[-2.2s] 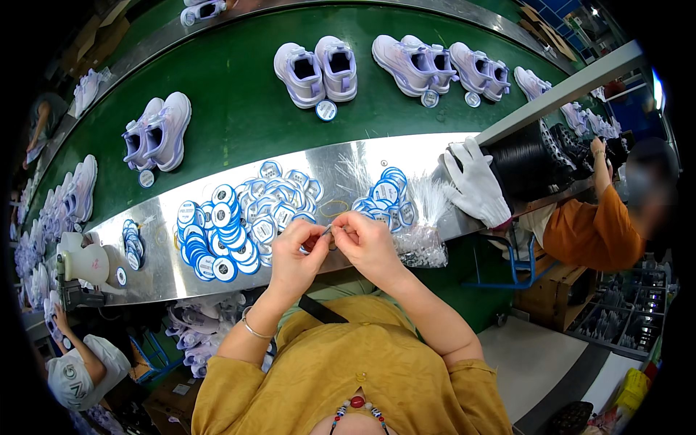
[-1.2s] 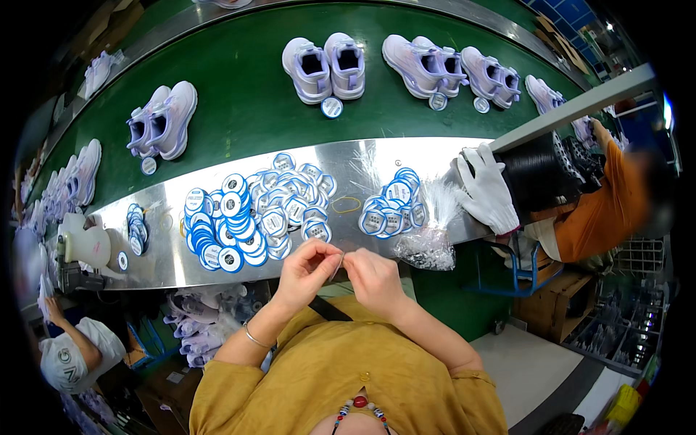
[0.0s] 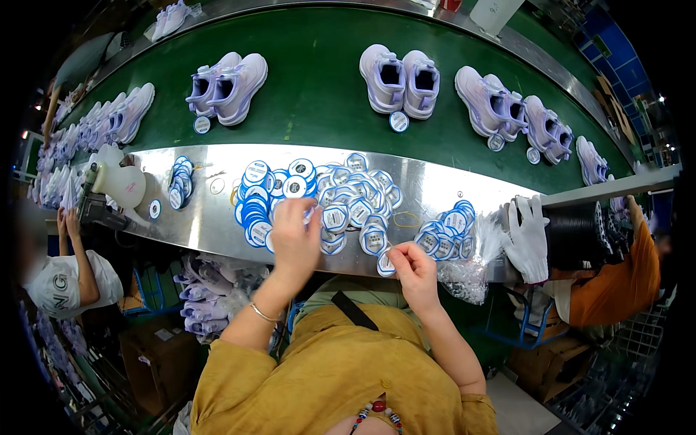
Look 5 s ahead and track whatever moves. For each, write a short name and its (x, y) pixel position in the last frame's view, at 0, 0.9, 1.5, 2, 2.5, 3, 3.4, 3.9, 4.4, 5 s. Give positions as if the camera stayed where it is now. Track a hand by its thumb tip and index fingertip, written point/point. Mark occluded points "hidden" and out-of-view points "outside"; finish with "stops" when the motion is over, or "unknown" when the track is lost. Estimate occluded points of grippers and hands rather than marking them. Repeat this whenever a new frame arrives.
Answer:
round blue-rimmed silver tag: (386, 263) (377, 256) (409, 245) (410, 282) (401, 272) (456, 242) hidden hidden hidden hidden
round blue and white tag: hidden (333, 212) (405, 241) (409, 272) (402, 271) (456, 242) hidden hidden hidden hidden
clear plastic tag fastener: (387, 251) (377, 243) (412, 241) (411, 263) (418, 244) (448, 209) hidden hidden hidden hidden
left hand: (319, 212)/(311, 205) (338, 210)/(337, 207) (397, 239)/(400, 237) (400, 270)/(405, 267) (419, 225)/(419, 222) (435, 176)/(433, 173) (462, 241)/(475, 228) (468, 283)/(486, 256) stops
right hand: (390, 252)/(388, 257) (378, 245)/(380, 248) (411, 250)/(414, 255) (401, 283)/(413, 268) (406, 273)/(412, 274) (462, 246)/(461, 248) (492, 228)/(493, 228) (490, 224)/(490, 227) (502, 210)/(502, 215) (503, 207)/(504, 206)

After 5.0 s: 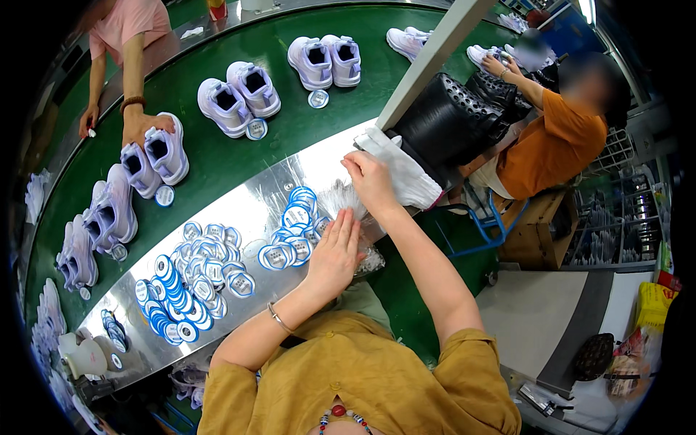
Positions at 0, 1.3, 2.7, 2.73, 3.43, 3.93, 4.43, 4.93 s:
clear plastic tag fastener: (343, 166) (403, 158) (257, 276) (257, 276) (229, 281) (231, 280) (241, 291) (236, 300)
round blue-rimmed silver tag: hidden hidden hidden hidden (225, 282) (228, 281) (244, 299) (243, 306)
left hand: (361, 255)/(355, 221) (331, 250)/(327, 231) (249, 289)/(231, 289) (249, 289)/(232, 290) (227, 289)/(224, 286) (229, 287)/(227, 284) (237, 292)/(240, 292) (207, 295)/(207, 293)
right hand: (345, 161)/(347, 158) (403, 164)/(405, 158) (262, 279)/(265, 280) (263, 279)/(265, 280) (232, 283)/(229, 271) (236, 283)/(242, 282) (247, 297)/(246, 294) (241, 305)/(244, 301)

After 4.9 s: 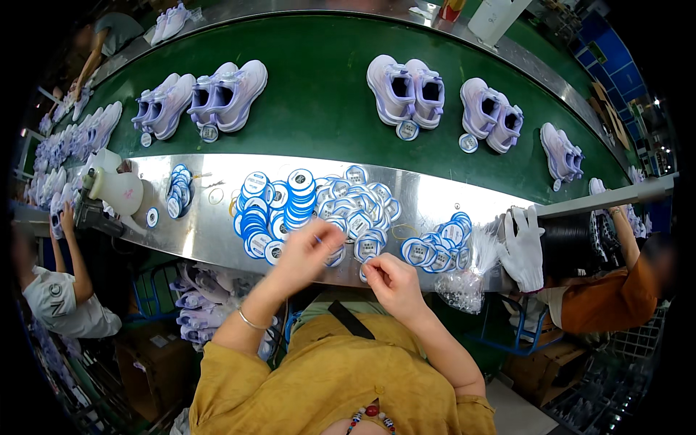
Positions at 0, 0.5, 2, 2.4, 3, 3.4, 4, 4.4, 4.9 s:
clear plastic tag fastener: (363, 262) (370, 261) (421, 255) (440, 259) (417, 281) (419, 272) (440, 221) hidden hidden
round blue-rimmed silver tag: (365, 272) (371, 272) (416, 263) (434, 266) (421, 281) (418, 282) (453, 252) hidden hidden
round blue and white tag: (300, 179) (297, 180) (379, 236) (426, 251) (417, 280) (416, 281) (451, 250) hidden hidden
clear plastic tag fastener: hidden hidden hidden hidden hidden hidden hidden (483, 227) (501, 219)
left hand: (340, 239)/(339, 236) (302, 179)/(289, 170) (383, 236)/(383, 224) (431, 251)/(430, 245) (407, 282)/(410, 281) (412, 271)/(413, 269) (428, 189)/(426, 186) (474, 276)/(490, 263) (466, 291)/(482, 265)
right hand: (365, 269)/(369, 268) (371, 267)/(374, 268) (421, 260)/(424, 262) (441, 263)/(442, 268) (414, 290)/(417, 289) (412, 285)/(418, 279) (453, 255)/(453, 249) (488, 222)/(492, 223) (503, 212)/(503, 213)

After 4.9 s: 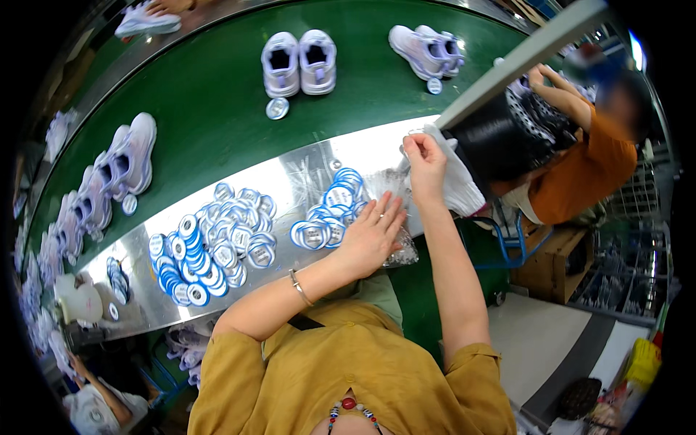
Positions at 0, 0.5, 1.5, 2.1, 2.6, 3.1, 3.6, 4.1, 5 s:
clear plastic tag fastener: (402, 152) (411, 146) (274, 253) (259, 247) (269, 250) (274, 259) (258, 268) (261, 277) (262, 257)
round blue-rimmed silver tag: hidden hidden (256, 254) (254, 250) (266, 251) (278, 273) (264, 276) (269, 287) (270, 275)
round blue and white tag: hidden hidden hidden hidden hidden hidden (174, 251) (176, 250) (241, 252)
left hand: (398, 245)/(402, 210) (408, 246)/(411, 212) (257, 257)/(247, 256) (258, 258)/(255, 255) (263, 257)/(261, 254) (270, 262)/(270, 261) (258, 274)/(260, 277) (190, 248)/(178, 238) (247, 248)/(243, 246)
right hand: (401, 144)/(402, 145) (439, 131)/(434, 127) (280, 259)/(283, 254) (264, 252)/(266, 248) (274, 254)/(281, 253) (280, 266)/(278, 262) (265, 278)/(259, 267) (264, 279)/(268, 278) (263, 262)/(271, 264)

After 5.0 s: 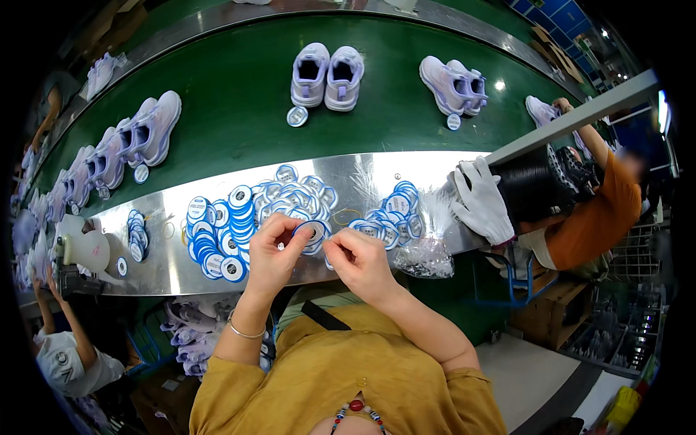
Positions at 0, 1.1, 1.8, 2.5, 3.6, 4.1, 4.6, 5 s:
clear plastic tag fastener: (325, 243) (365, 247) hidden hidden hidden hidden hidden hidden
round blue-rimmed silver tag: (329, 261) (374, 258) hidden hidden hidden hidden hidden hidden
round blue and white tag: (311, 232) (381, 256) hidden hidden hidden hidden hidden hidden
clear plastic tag fastener: hidden hidden hidden (458, 170) (416, 216) (347, 247) (317, 232) (308, 228)
left hand: (309, 231)/(305, 229) (361, 231)/(359, 233) (380, 182)/(376, 162) (429, 254)/(438, 225) (341, 243)/(346, 229) (318, 247)/(305, 234) (299, 237)/(292, 236) (294, 234)/(290, 232)
right hand: (327, 247)/(333, 250) (364, 271)/(373, 264) (445, 184)/(444, 186) (463, 165)/(462, 169) (422, 218)/(421, 214) (349, 250)/(353, 249) (321, 241)/(322, 233) (312, 233)/(310, 221)

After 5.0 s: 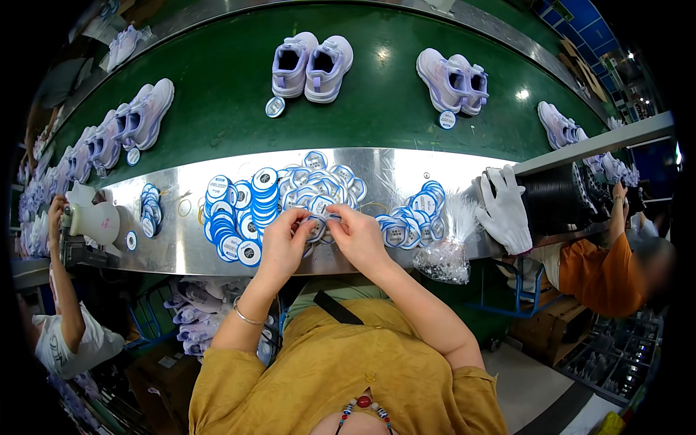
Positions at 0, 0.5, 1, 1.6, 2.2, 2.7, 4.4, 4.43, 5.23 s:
clear plastic tag fastener: (327, 217) (326, 219) (331, 236) (325, 253) (330, 247) (341, 229) (357, 210) (357, 209) (364, 209)
round blue-rimmed silver tag: (320, 219) (322, 221) (331, 251) (330, 262) (332, 256) (341, 235) (356, 223) (356, 222) (364, 216)
round blue and white tag: (264, 178) (264, 178) (264, 178) (265, 178) (254, 187) (290, 195) (340, 210) (341, 209) (354, 212)
left hand: (313, 222)/(308, 220) (318, 222)/(316, 220) (326, 236)/(325, 236) (268, 173)/(260, 162) (259, 181)/(252, 180) (291, 193)/(288, 185) (348, 207)/(352, 201) (349, 207)/(352, 202) (356, 207)/(358, 202)
right hand: (331, 223)/(330, 211) (331, 223)/(337, 223) (334, 244)/(336, 239) (326, 257)/(330, 255) (331, 253)/(336, 252) (341, 232)/(344, 233) (358, 211)/(364, 220) (357, 213)/(363, 221) (364, 215)/(369, 224)

